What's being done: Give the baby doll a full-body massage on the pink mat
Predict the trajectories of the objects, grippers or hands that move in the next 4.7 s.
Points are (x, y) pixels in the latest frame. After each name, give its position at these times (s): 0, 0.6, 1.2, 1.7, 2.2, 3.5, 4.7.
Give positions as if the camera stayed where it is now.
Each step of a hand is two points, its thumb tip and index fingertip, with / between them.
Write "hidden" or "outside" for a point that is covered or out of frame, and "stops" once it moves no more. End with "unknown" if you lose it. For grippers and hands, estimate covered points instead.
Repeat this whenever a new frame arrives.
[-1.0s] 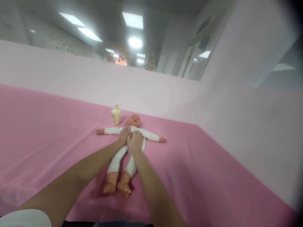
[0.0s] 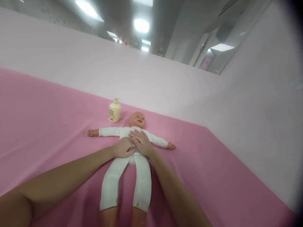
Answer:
left hand: (136, 149)/(139, 150) (133, 137)/(138, 138) (130, 133)/(134, 128) (132, 137)/(133, 129) (135, 150)/(136, 155) (133, 136)/(139, 135) (132, 138)/(131, 143)
right hand: (133, 138)/(128, 134) (135, 137)/(139, 130) (127, 147)/(125, 137) (137, 138)/(139, 147) (131, 139)/(127, 134) (131, 145)/(129, 151) (134, 139)/(131, 133)

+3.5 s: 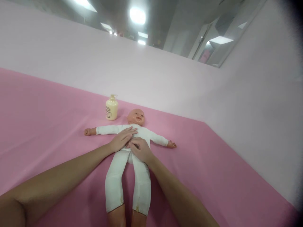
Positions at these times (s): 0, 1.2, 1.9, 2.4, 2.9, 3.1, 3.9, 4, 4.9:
left hand: (132, 134)/(138, 132) (131, 136)/(131, 142) (129, 131)/(133, 126) (130, 133)/(135, 128) (130, 132)/(131, 125) (132, 138)/(135, 131) (131, 135)/(135, 138) (131, 134)/(135, 136) (130, 133)/(130, 125)
right hand: (130, 143)/(128, 150) (133, 137)/(130, 131) (132, 142)/(137, 132) (130, 143)/(123, 144) (137, 137)/(141, 145) (139, 137)/(138, 131) (138, 136)/(137, 131) (139, 136)/(137, 135) (142, 133)/(140, 141)

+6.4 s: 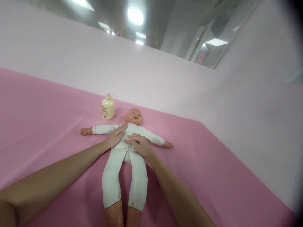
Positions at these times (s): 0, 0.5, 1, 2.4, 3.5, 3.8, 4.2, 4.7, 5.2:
left hand: (125, 131)/(128, 125) (125, 131)/(126, 124) (132, 143)/(135, 147) (127, 132)/(131, 127) (122, 130)/(124, 126) (119, 129)/(119, 125) (125, 133)/(129, 126) (126, 132)/(130, 127) (125, 131)/(127, 125)
right hand: (129, 139)/(125, 145) (139, 134)/(142, 142) (133, 138)/(127, 132) (136, 133)/(138, 144) (144, 133)/(144, 129) (149, 133)/(148, 132) (127, 141)/(126, 131) (134, 134)/(136, 146) (139, 135)/(139, 127)

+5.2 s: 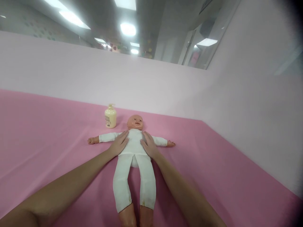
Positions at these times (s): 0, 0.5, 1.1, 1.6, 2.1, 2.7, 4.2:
left hand: (128, 138)/(130, 131) (130, 139)/(133, 134) (127, 136)/(129, 131) (130, 139)/(134, 134) (124, 136)/(125, 134) (122, 138)/(123, 133) (123, 139)/(124, 131)
right hand: (142, 139)/(142, 132) (140, 140)/(139, 132) (136, 143)/(140, 138) (132, 144)/(132, 134) (142, 138)/(144, 133) (151, 137)/(149, 137) (147, 139)/(159, 131)

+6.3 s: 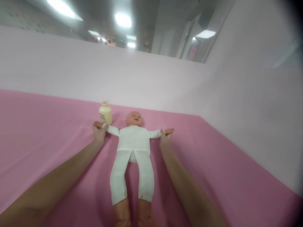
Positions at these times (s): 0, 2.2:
right hand: (162, 129)/(172, 128) (151, 130)/(155, 121)

